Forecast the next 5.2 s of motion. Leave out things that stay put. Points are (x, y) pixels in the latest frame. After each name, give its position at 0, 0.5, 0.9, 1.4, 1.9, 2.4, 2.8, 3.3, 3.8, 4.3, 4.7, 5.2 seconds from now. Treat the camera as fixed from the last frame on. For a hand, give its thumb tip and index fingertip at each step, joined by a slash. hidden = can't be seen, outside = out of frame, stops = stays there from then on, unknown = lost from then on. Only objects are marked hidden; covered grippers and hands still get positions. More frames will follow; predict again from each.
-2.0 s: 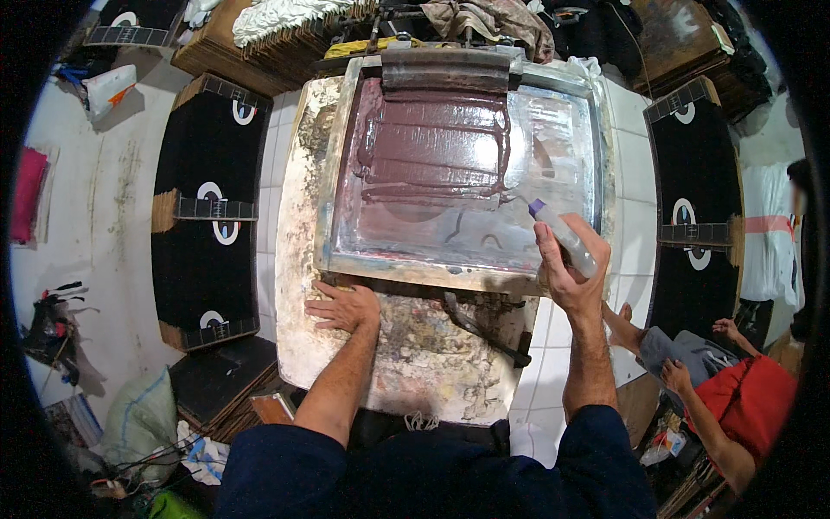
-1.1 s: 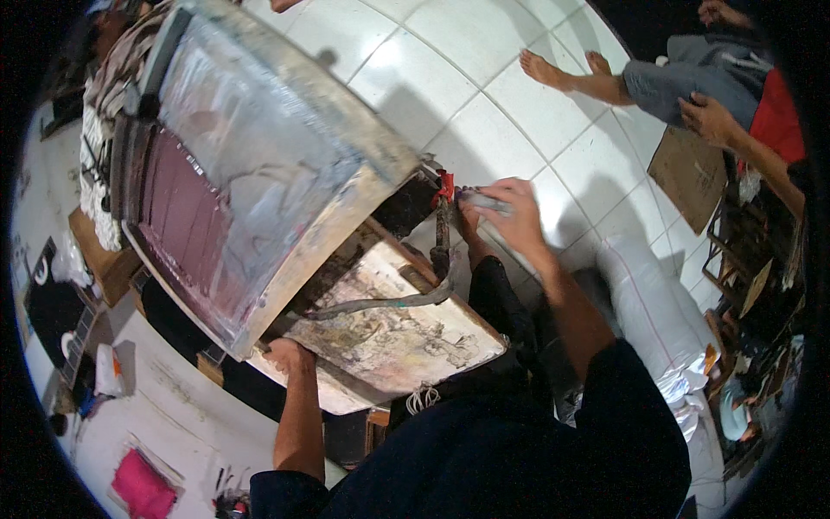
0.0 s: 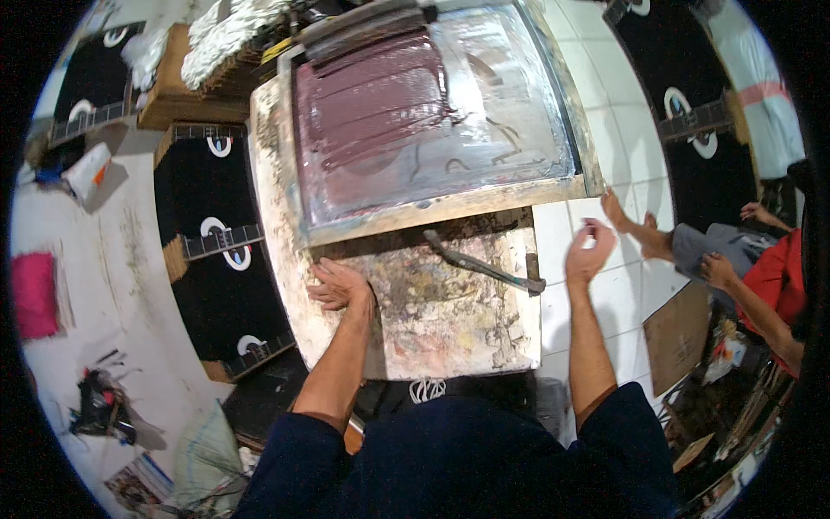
wood-framed printing screen with maroon ink: (428, 114) (426, 97) (417, 97) outside outside outside outside outside outside outside outside outside
bent metal support arm: (480, 266) (538, 250) hidden hidden hidden hidden hidden hidden hidden hidden hidden hidden
board with black eye-print fabric: hidden hidden hidden hidden (336, 250) (336, 265) (319, 275) (249, 326) (270, 341) (310, 266) (346, 230) (387, 233)
left hand: (323, 260)/(307, 267) (299, 221)/(326, 217) (279, 222)/(307, 213) (263, 231)/(268, 221) (371, 340)/(372, 334) (370, 356)/(361, 350) (327, 354)/(324, 350) (185, 346)/(188, 356) (414, 425)/(407, 416) (421, 354)/(408, 337) (289, 347)/(300, 349) (307, 330)/(321, 343)
right hand: (580, 229)/(581, 223) (552, 264)/(556, 248) (417, 198)/(416, 168) outside outside unknown

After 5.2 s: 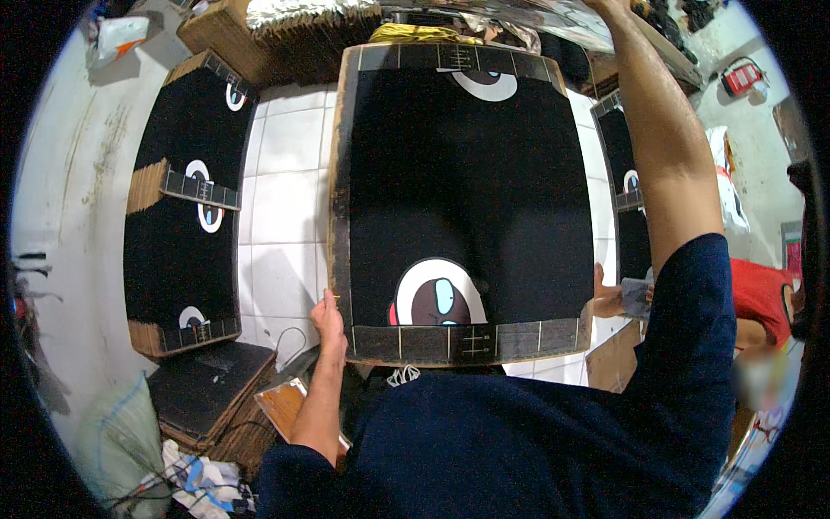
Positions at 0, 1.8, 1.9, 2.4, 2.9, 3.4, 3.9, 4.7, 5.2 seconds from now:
wood-framed printing screen with maroon ink: (571, 19) hidden hidden hidden (524, 16) (549, 74) (509, 120) stops
ink-stained squeegee: (503, 16) (503, 16) (503, 16) (503, 16) (503, 16) (503, 16) (498, 48) (502, 99) (502, 102)
left hand: (322, 288)/(335, 307) (339, 287)/(321, 288) (339, 290)/(321, 292) (339, 286)/(317, 286) (337, 283)/(313, 286) (410, 101)/(425, 97) (443, 195)/(394, 166) (441, 206)/(400, 163) (446, 203)/(402, 162)
right hand: outside outside outside outside outside (545, 77)/(550, 64) (493, 66)/(503, 44) (500, 121)/(497, 107) (502, 125)/(499, 115)

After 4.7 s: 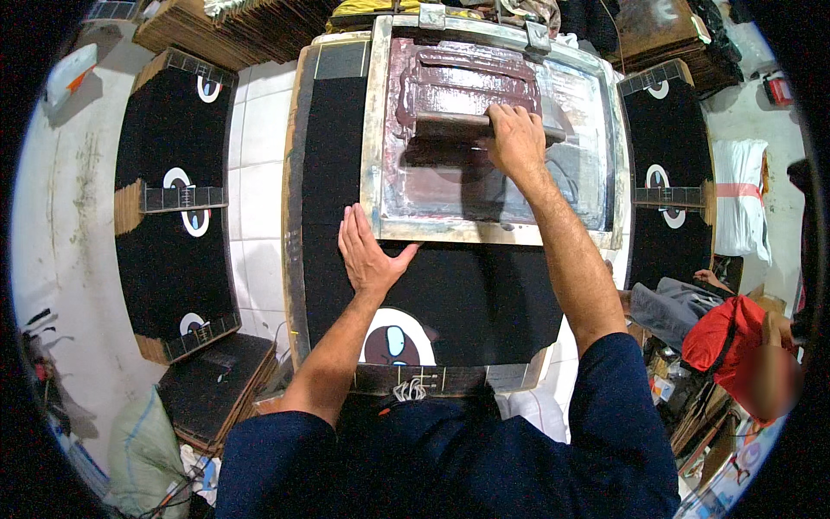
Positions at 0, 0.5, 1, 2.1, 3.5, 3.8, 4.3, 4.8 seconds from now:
ink-stained squeegee: (488, 127) (491, 132) (484, 53) (455, 87) (474, 119) (479, 74) (478, 130) (477, 82)
right hand: (493, 134)/(490, 115) (494, 141)/(491, 128) (482, 66)/(481, 44) (455, 85)/(445, 78) (474, 119)/(472, 108) (485, 81)/(480, 63) (492, 134)/(483, 114) (487, 88)/(481, 71)

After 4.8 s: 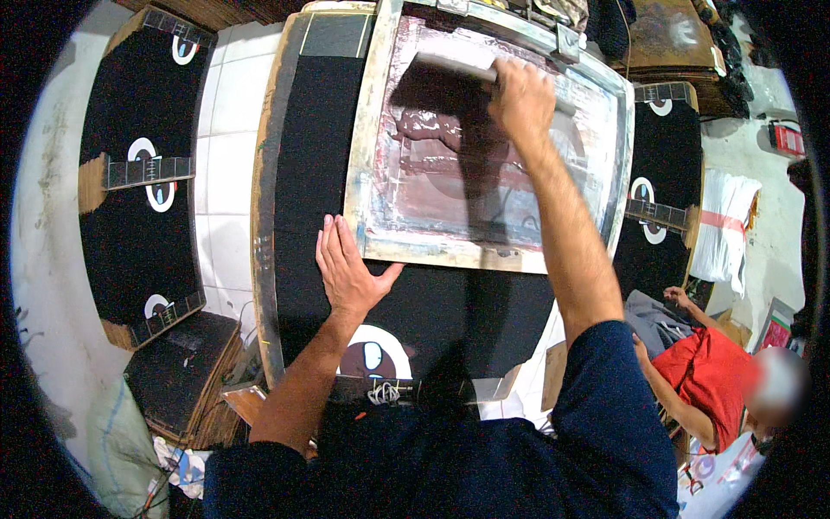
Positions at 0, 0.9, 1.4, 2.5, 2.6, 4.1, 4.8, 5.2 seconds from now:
wood-framed printing screen with maroon ink: (493, 143) (495, 142) (497, 139) (542, 167) (567, 182) (636, 7) (669, 21) (655, 21)
ink-stained squeegee: (493, 83) (494, 108) (496, 66) (566, 144) (601, 120) hidden hidden hidden
board with black eye-print fabric: hidden hidden hidden hidden hidden (258, 229) (326, 450) (339, 308)
left hand: (398, 260)/(339, 217) (400, 254)/(340, 228) (399, 257)/(338, 233) (429, 244)/(302, 200) (455, 246)/(257, 180) (238, 323)/(235, 322) (402, 494)/(409, 499) (482, 407)/(495, 399)
right hand: (501, 90)/(499, 71) (490, 125)/(500, 102) (493, 86)/(501, 60) (593, 211)/(607, 178) (620, 189)/(647, 161) unknown

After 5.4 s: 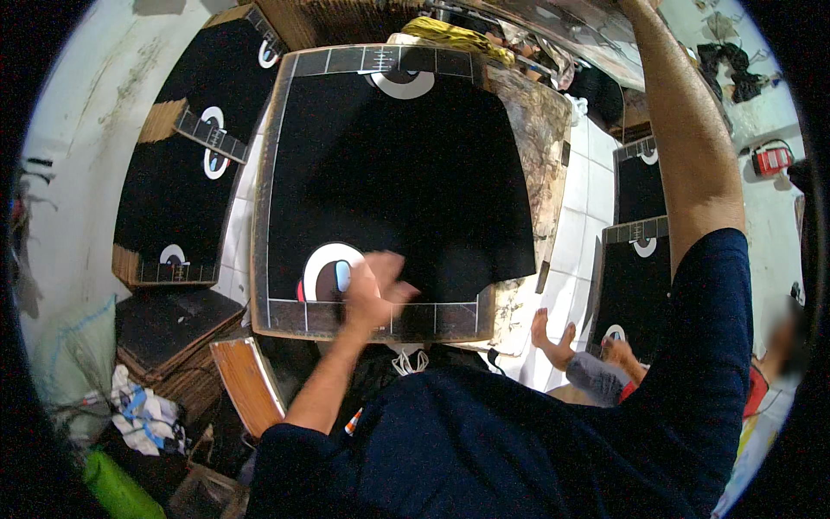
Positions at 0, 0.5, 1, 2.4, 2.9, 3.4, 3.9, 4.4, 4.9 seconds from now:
wood-framed printing screen with maroon ink: (577, 29) (614, 54) (611, 62) (572, 37) (553, 92) (518, 133) (514, 138) stops
ink-stained squeegee: hidden hidden hidden hidden (551, 66) (514, 99) (507, 89) (512, 78) (502, 135)
board with black eye-print fabric: (389, 188) (400, 181) (451, 205) (448, 201) (455, 194) stops
left hand: (402, 291)/(392, 266) (248, 252)/(262, 261) (303, 233)/(307, 249) (320, 255)/(294, 241) (399, 70)/(434, 79) (425, 201)/(395, 155) (424, 209)/(398, 157) stops
right hand: outside outside outside outside (569, 94)/(569, 69) (517, 113)/(517, 91) (511, 96)/(510, 85) (507, 84)/(516, 71) (505, 142)/(505, 128)

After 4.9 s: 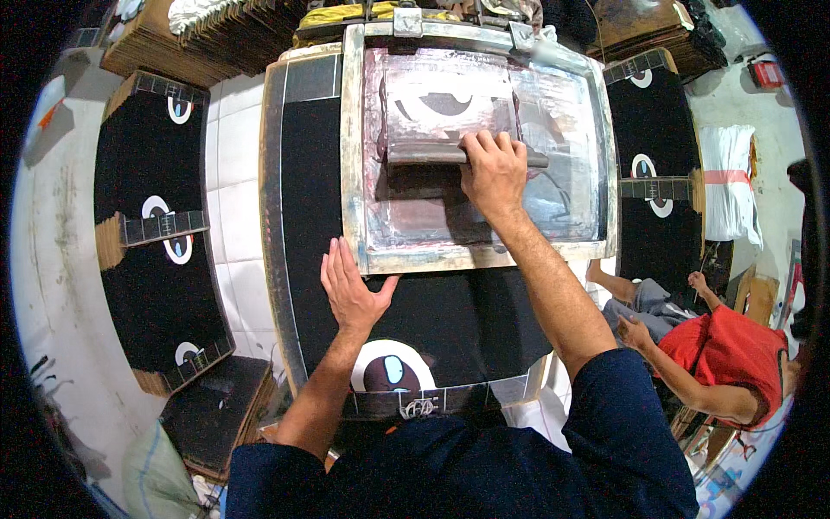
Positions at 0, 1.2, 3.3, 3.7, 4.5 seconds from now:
wood-framed printing screen with maroon ink: (480, 149) (491, 153) hidden (659, 22) outside
ink-stained squeegee: (466, 156) (480, 137) hidden hidden hidden
left hand: (393, 275)/(343, 239) (391, 271)/(333, 229) (394, 235)/(367, 208) (355, 233)/(334, 211) (342, 372)/(332, 365)
right hand: (472, 162)/(468, 147) (486, 150)/(477, 124) unknown

